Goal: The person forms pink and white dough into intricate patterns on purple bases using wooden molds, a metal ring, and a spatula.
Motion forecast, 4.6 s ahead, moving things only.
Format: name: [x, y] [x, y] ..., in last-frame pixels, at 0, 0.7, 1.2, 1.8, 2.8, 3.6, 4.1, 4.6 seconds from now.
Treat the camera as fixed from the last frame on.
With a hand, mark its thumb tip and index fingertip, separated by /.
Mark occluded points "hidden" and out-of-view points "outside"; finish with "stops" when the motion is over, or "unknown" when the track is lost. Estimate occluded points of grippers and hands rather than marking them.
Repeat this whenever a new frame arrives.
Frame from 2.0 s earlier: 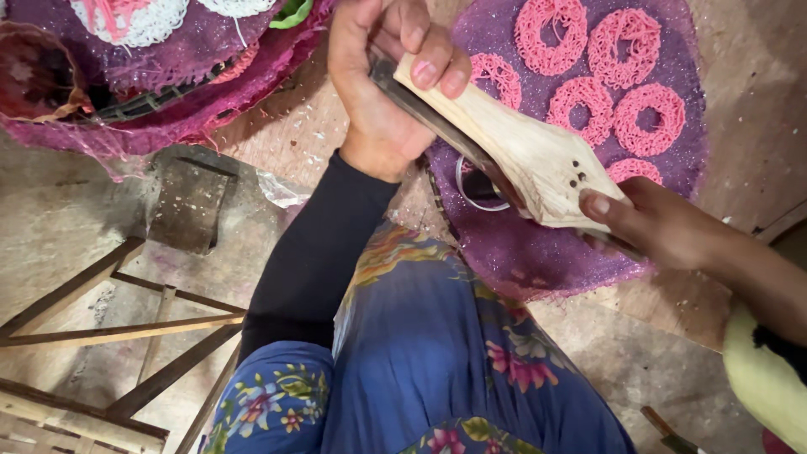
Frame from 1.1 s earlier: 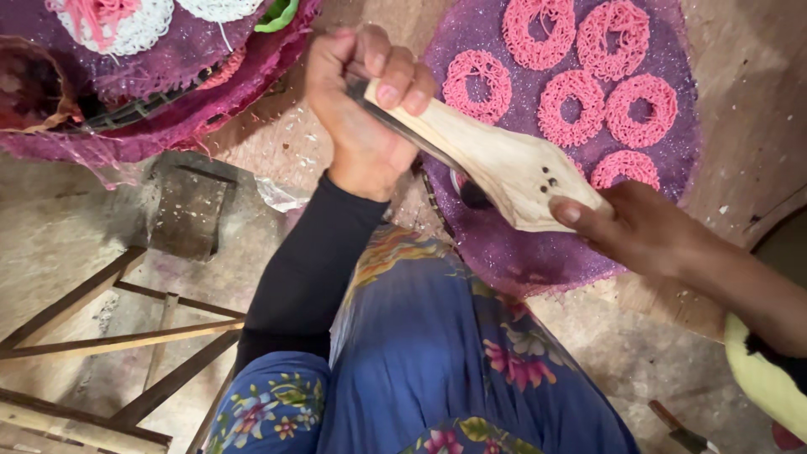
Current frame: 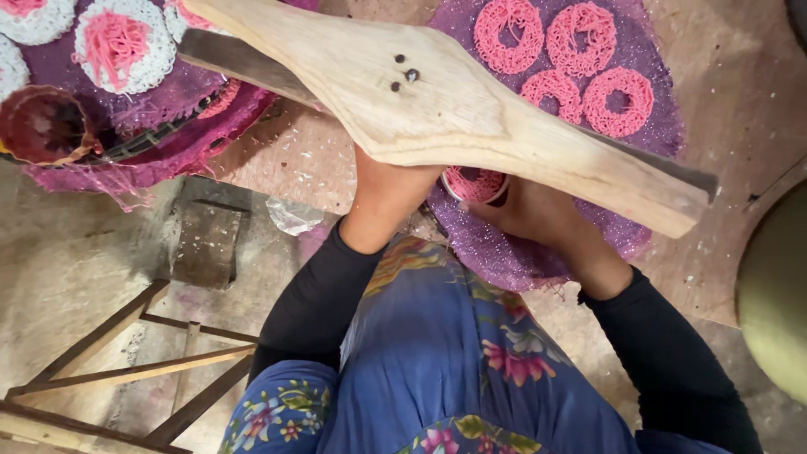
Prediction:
light wooden plunger with handles: [422, 101] [428, 90] [422, 86] [423, 102] outside outside [661, 35] [684, 58]
dark wooden press mold with barrel: [303, 95] [314, 89] [314, 87] [299, 97] [660, 304] [700, 436] [611, 235] [625, 234]
white ring mold: [475, 177] [471, 178] [485, 174] [517, 250] stops
left hand: [458, 142]/[428, 95] [462, 136]/[441, 93] [463, 133]/[438, 86] [473, 143]/[453, 98] [599, 353]/[629, 312] [771, 403]/outside [564, 136]/[597, 137] [591, 148]/[638, 125]
right hand: [463, 209]/[476, 141] [485, 196]/[467, 162] [482, 218]/[504, 127] [547, 266]/[575, 190] outside [720, 199]/[776, 162] outside outside

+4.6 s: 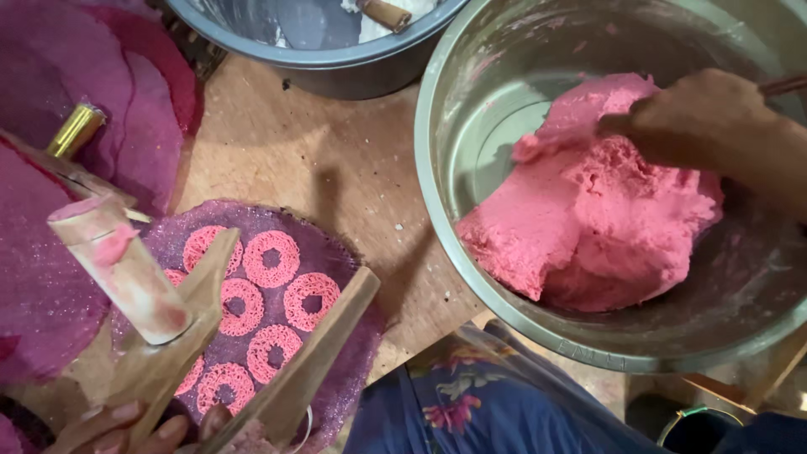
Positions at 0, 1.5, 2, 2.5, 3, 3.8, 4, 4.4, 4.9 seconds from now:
light wooden plunger with handles: [158, 322] [80, 386] [20, 432] outside [66, 402] [334, 382] [368, 333] [355, 397] [348, 350]
dark wooden press mold with barrel: [290, 385] outside outside outside [202, 448] [126, 450] [141, 433] outside [293, 382]
wooden-handled spatula: [706, 107] outside outside outside outside hidden hidden hidden hidden
left hand: [193, 395]/[153, 402] [200, 368]/[174, 408] [125, 392]/[60, 417] [153, 414]/[122, 443] [149, 367]/[88, 399] [92, 394]/[92, 375] [175, 395]/[164, 379] outside/[250, 435] [333, 418]/[310, 398]
right hand: [639, 138]/[609, 143] [425, 341]/[381, 316] [409, 416]/[357, 400] [339, 430]/[280, 419] [383, 381]/[369, 363] [374, 349]/[344, 313] [385, 361]/[346, 314] outside/[327, 364] [373, 453]/[344, 348]

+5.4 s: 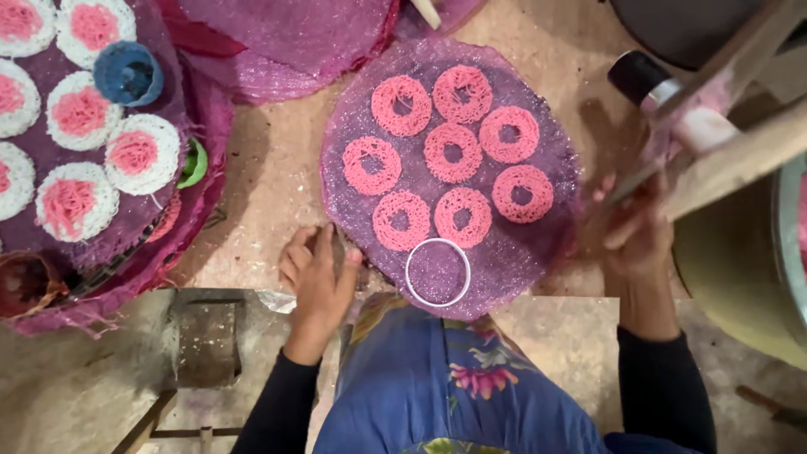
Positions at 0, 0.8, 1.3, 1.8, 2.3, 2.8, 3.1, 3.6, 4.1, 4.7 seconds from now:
light wooden plunger with handles: [731, 158] [588, 207] [517, 199] [498, 218] [480, 203] [501, 212] [544, 184] [413, 165] [450, 162] [651, 239]
dark wooden press mold with barrel: [675, 120] [503, 204] [464, 222] [449, 225] [427, 210] [452, 225] [483, 187] [279, 156] [331, 138] [572, 238]
white ring mold: [438, 272] [438, 272] [438, 272] [438, 272] [438, 272] [438, 272] [438, 272] [443, 241] [514, 263] [519, 244]
left hand: [358, 255]/[329, 228] [348, 73]/[403, 18] [317, 97]/[378, 107] [316, 122]/[349, 129] [305, 115]/[328, 118] [303, 129]/[366, 92] [495, 236]/[499, 210] [440, 209]/[403, 155] [472, 207]/[450, 158] [597, 190]/[611, 111]
right hand: [659, 210]/[639, 168] [634, 312]/[605, 275] [588, 253]/[553, 258] [566, 258]/[551, 269] [543, 257]/[574, 253] [564, 261]/[583, 282] [620, 242]/[569, 260] [444, 273]/[446, 218] [517, 297]/[518, 234] [695, 339]/[661, 316]

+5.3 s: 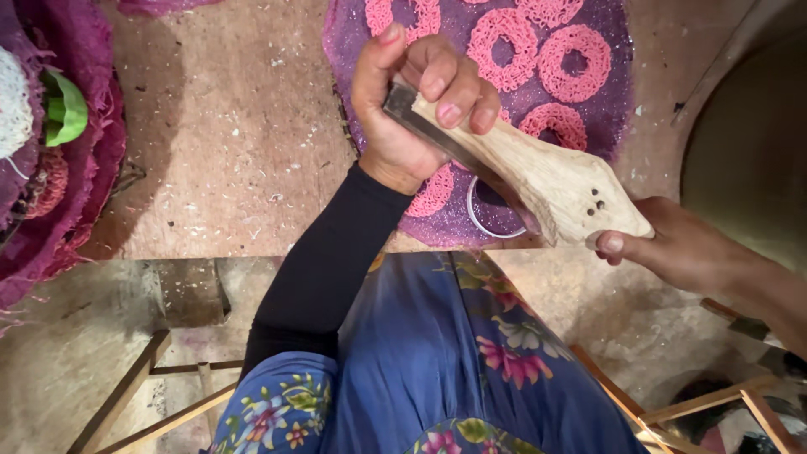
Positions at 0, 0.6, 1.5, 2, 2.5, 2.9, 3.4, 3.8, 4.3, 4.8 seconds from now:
light wooden plunger with handles: [555, 183] [573, 189] [576, 183] [554, 154] [313, 102] [300, 83] [452, 248] [791, 244] outside outside
dark wooden press mold with barrel: [492, 179] [510, 187] [505, 166] [460, 77] [165, 90] [163, 79] [358, 194] [571, 330] [493, 288] [641, 406]
white ring mold: [501, 204] [501, 204] [501, 204] [501, 204] [534, 204] [662, 65] [672, 83] stops
left hand: [389, 29]/[421, 97] [418, 68]/[433, 112] [425, 35]/[465, 73] [554, 195]/[565, 152] [371, 138]/[338, 91] [364, 117]/[319, 62] [510, 260]/[532, 222] [533, 236]/[576, 202] [523, 333]/[553, 292] [594, 308]/[675, 317]
right hand: [592, 238]/[608, 245] [623, 244]/[664, 263] [613, 236]/[653, 242] [602, 278]/[575, 217] [522, 235]/[541, 162] [637, 54]/[731, 3] [615, 197]/[600, 194] [797, 155]/outside [780, 353]/outside outside

